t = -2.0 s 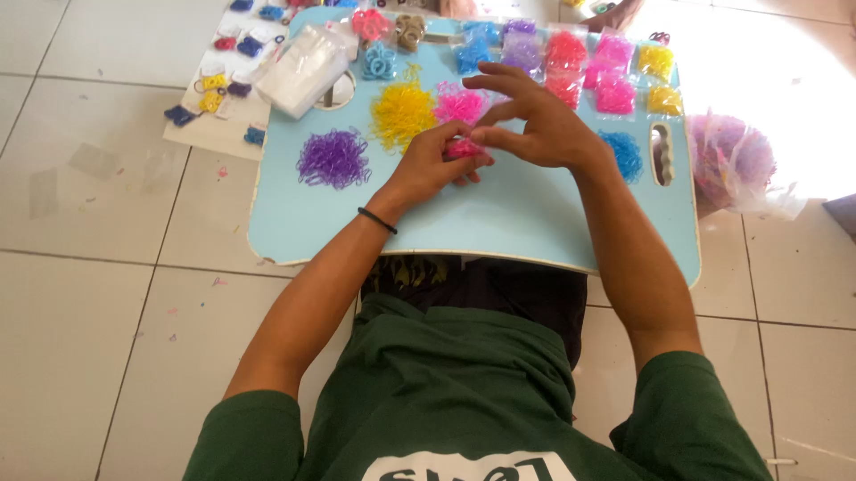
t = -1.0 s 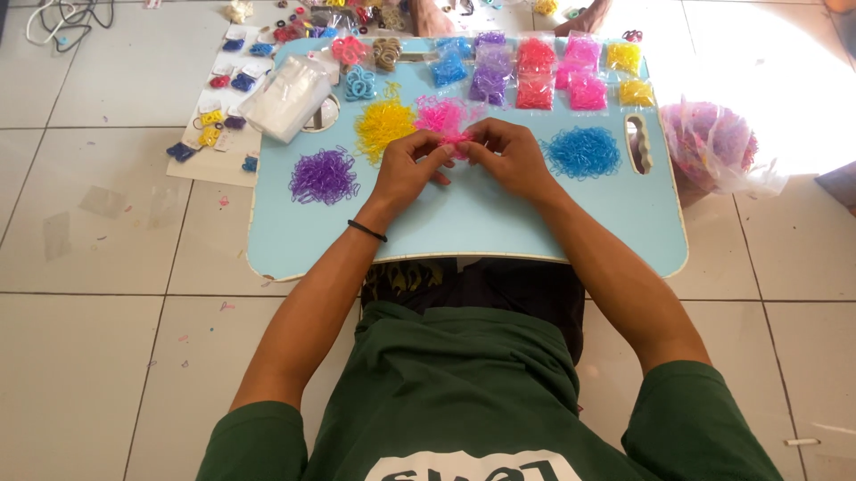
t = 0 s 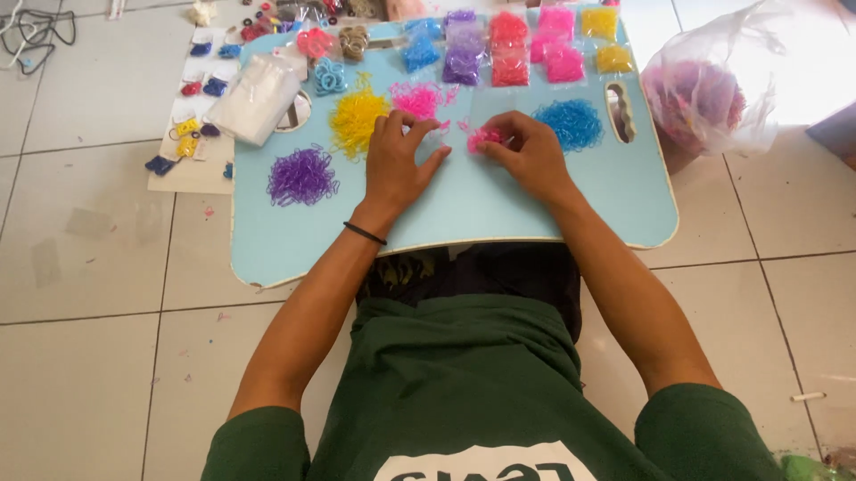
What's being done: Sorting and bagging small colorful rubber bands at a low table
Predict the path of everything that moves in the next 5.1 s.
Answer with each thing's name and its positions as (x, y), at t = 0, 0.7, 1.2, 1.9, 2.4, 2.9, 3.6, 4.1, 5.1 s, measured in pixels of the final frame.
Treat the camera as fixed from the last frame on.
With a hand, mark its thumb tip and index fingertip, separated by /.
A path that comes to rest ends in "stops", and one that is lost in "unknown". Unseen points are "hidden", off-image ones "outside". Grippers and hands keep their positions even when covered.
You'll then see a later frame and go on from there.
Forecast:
small clear bag of pink rubber bands: (483, 138) (484, 137) (473, 154) (473, 157) (472, 159) (470, 159) (473, 157) (493, 131) (485, 139)
left hand: (446, 147)/(436, 124) (438, 114)/(437, 115) (434, 101)/(435, 98) (468, 132)/(468, 132) (462, 127)/(464, 130) (468, 142)/(461, 147) (462, 130)/(460, 127) (446, 159)/(449, 128) (442, 100)/(441, 106)
right hand: (479, 145)/(484, 128) (477, 145)/(484, 137) (465, 159)/(471, 152) (463, 166)/(478, 164) (462, 167)/(469, 157) (463, 164)/(487, 167) (466, 163)/(467, 153) (489, 133)/(492, 124) (476, 146)/(482, 136)

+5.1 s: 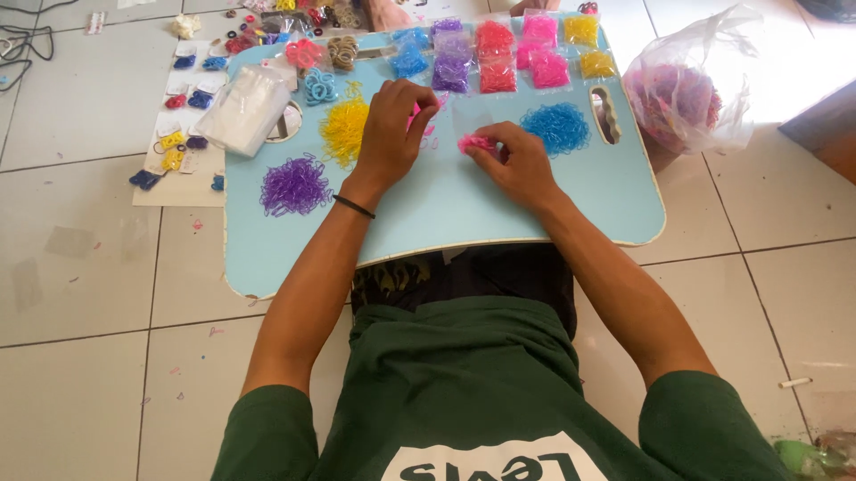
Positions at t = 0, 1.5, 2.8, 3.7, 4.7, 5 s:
left hand: (434, 105)/(432, 110) (427, 131)/(417, 128) (465, 118)/(476, 104) (486, 124)/(476, 106) (424, 105)/(421, 105) (420, 123)/(416, 110)

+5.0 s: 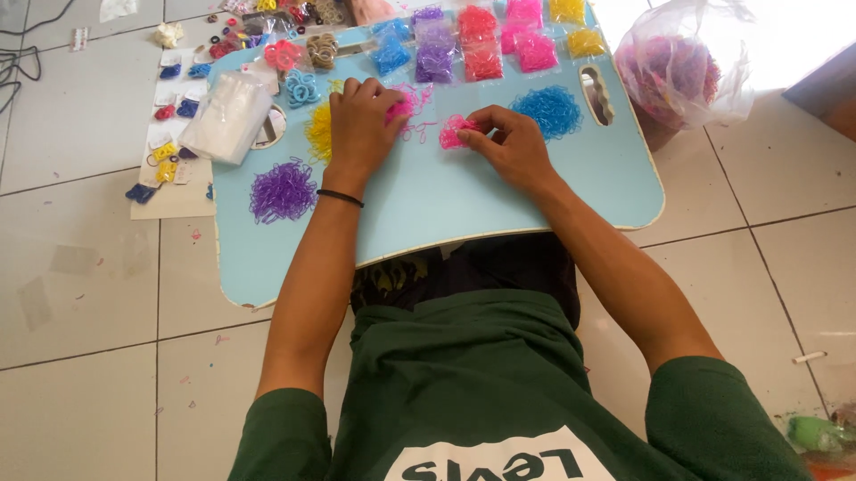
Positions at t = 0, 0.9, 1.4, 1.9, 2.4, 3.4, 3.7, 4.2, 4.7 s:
left hand: (408, 116)/(403, 102) (418, 87)/(415, 91) (434, 97)/(434, 95) (410, 109)/(405, 104) (412, 104)/(408, 106) (435, 100)/(437, 96) (423, 91)/(433, 84) (412, 131)/(400, 125) (416, 92)/(411, 90)

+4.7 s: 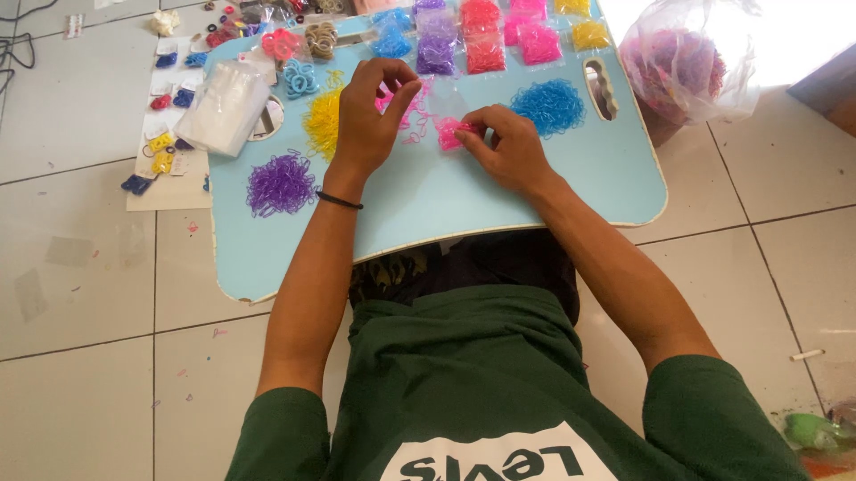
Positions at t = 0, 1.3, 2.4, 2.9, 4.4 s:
left hand: (417, 83)/(412, 80) (453, 131)/(454, 127) (453, 137)/(454, 124) (446, 122)/(445, 114) (418, 82)/(418, 80)

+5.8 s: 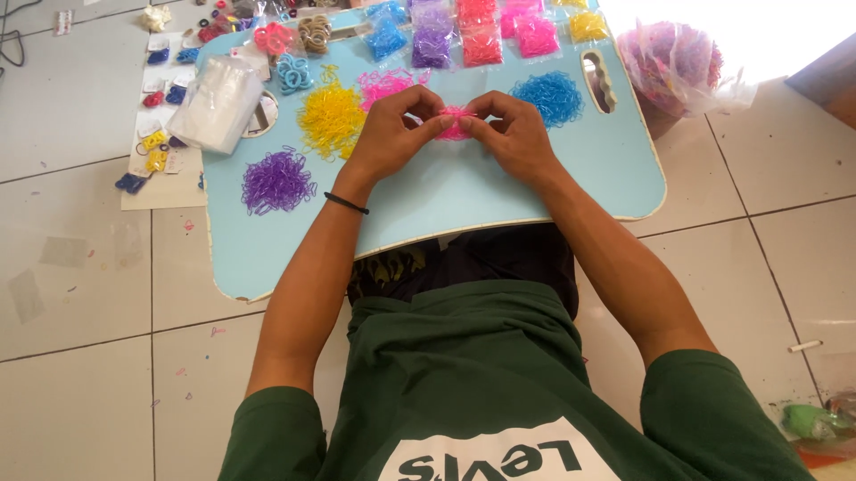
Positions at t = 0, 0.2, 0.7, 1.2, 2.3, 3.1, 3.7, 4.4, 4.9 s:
left hand: (453, 120)/(442, 117) (447, 120)/(443, 118) (447, 118)/(450, 114) (439, 99)/(439, 96) (399, 101)/(397, 101) (427, 71)/(423, 69) (462, 96)/(470, 84) (430, 49)/(429, 47) (447, 127)/(441, 120)
right hand: (460, 120)/(463, 120) (461, 122)/(462, 113) (459, 125)/(460, 115) (462, 115)/(467, 111) (464, 113)/(472, 111) (457, 128)/(464, 123) (457, 127)/(463, 126) (459, 125)/(466, 116) (467, 115)/(478, 78)

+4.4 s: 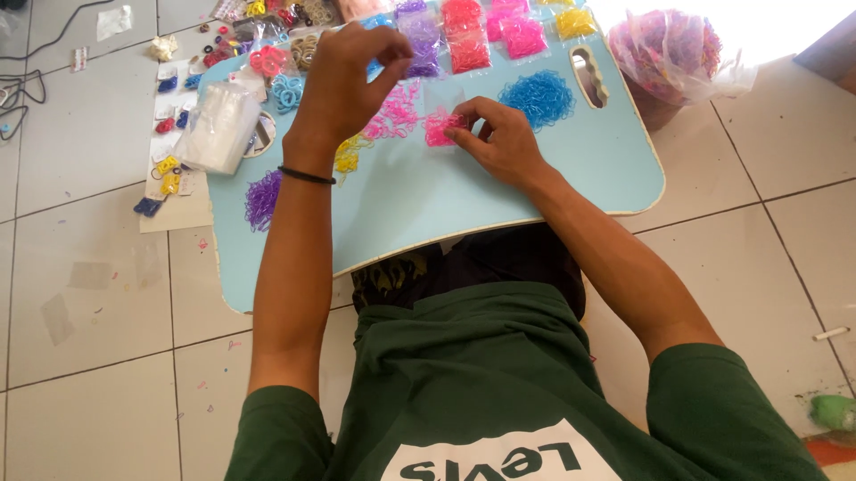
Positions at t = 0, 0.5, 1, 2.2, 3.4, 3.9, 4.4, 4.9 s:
small clear bag of pink rubber bands: (443, 127) (441, 127) (435, 124) (435, 137) (422, 132) (415, 135) (354, 81) (321, 66)
left hand: (410, 61)/(409, 60) (436, 134)/(429, 127) (430, 129)/(424, 121) (436, 126)/(433, 121) (435, 124)/(432, 121) (428, 121)/(424, 110) (354, 73)/(354, 63) (328, 64)/(321, 49)
right hand: (447, 131)/(455, 122) (453, 122)/(461, 85) (432, 102)/(431, 104) (431, 127)/(420, 126) (430, 120)/(427, 127) (432, 137)/(424, 135) (438, 68)/(436, 62) (386, 121)/(375, 106)

